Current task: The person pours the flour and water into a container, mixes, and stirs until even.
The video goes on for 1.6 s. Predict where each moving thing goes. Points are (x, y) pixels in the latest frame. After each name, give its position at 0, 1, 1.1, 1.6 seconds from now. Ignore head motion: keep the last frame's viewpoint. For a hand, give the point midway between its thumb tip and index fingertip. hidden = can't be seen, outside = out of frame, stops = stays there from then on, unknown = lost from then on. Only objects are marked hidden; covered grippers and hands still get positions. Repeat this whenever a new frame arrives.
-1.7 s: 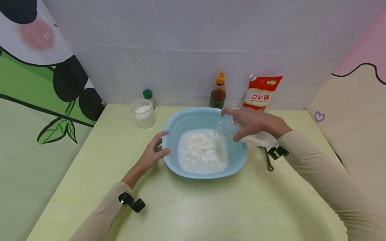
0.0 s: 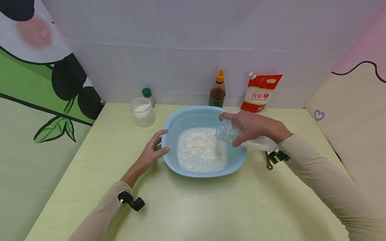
right hand: (221, 134) (221, 129) (222, 128) (224, 123)

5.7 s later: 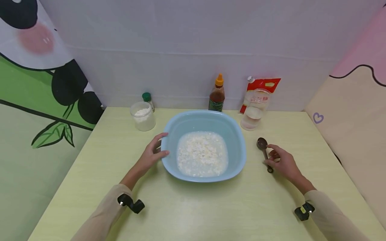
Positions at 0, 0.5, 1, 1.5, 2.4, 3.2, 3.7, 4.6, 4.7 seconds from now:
dark brown measuring spoon: (265, 153) (265, 153) (266, 153) (264, 146) (237, 133) (210, 153) (209, 158) (211, 162) (210, 162)
right hand: (260, 153) (259, 156) (258, 156) (258, 149) (234, 138) (208, 152) (207, 155) (209, 159) (208, 160)

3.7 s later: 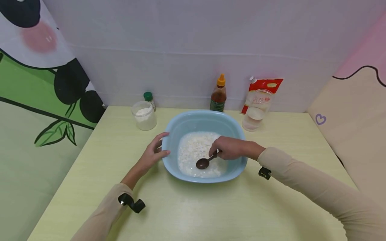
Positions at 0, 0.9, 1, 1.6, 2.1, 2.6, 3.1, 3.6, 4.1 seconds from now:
dark brown measuring spoon: (210, 158) (212, 162) (211, 162) (211, 162) (209, 143) (213, 138) (203, 149) (216, 138) (206, 156)
right hand: (208, 156) (210, 160) (209, 160) (207, 161) (205, 144) (209, 140) (202, 150) (213, 140) (204, 153)

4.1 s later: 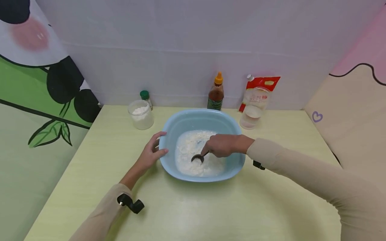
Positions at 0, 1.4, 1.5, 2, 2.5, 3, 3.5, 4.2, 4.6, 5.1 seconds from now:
dark brown measuring spoon: (203, 155) (217, 146) (214, 153) (207, 145) (216, 155) (202, 141) (206, 133) (193, 159) (190, 140) (206, 129)
right hand: (201, 152) (213, 146) (210, 151) (206, 146) (211, 154) (201, 142) (203, 135) (189, 156) (189, 141) (204, 132)

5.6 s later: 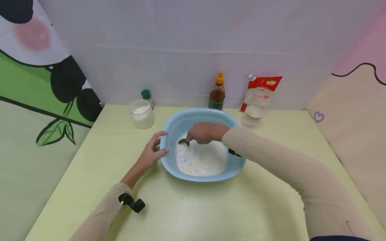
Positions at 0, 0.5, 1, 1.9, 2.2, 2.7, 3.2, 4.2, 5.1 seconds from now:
dark brown measuring spoon: (189, 140) (195, 163) (206, 148) (191, 139) (204, 132) (193, 151) (188, 132) (201, 137) (201, 144)
right hand: (187, 140) (191, 161) (201, 147) (189, 140) (201, 133) (189, 150) (188, 133) (199, 137) (198, 144)

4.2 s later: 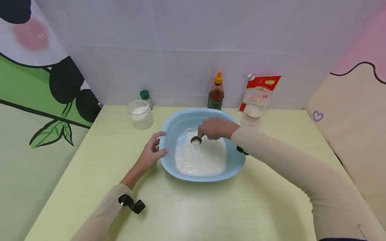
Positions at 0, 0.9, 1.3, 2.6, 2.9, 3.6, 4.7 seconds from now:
dark brown measuring spoon: (200, 137) (200, 144) (214, 130) (221, 144) (203, 148) (195, 129) (220, 151)
right hand: (198, 137) (197, 144) (210, 132) (216, 143) (200, 146) (195, 129) (215, 146)

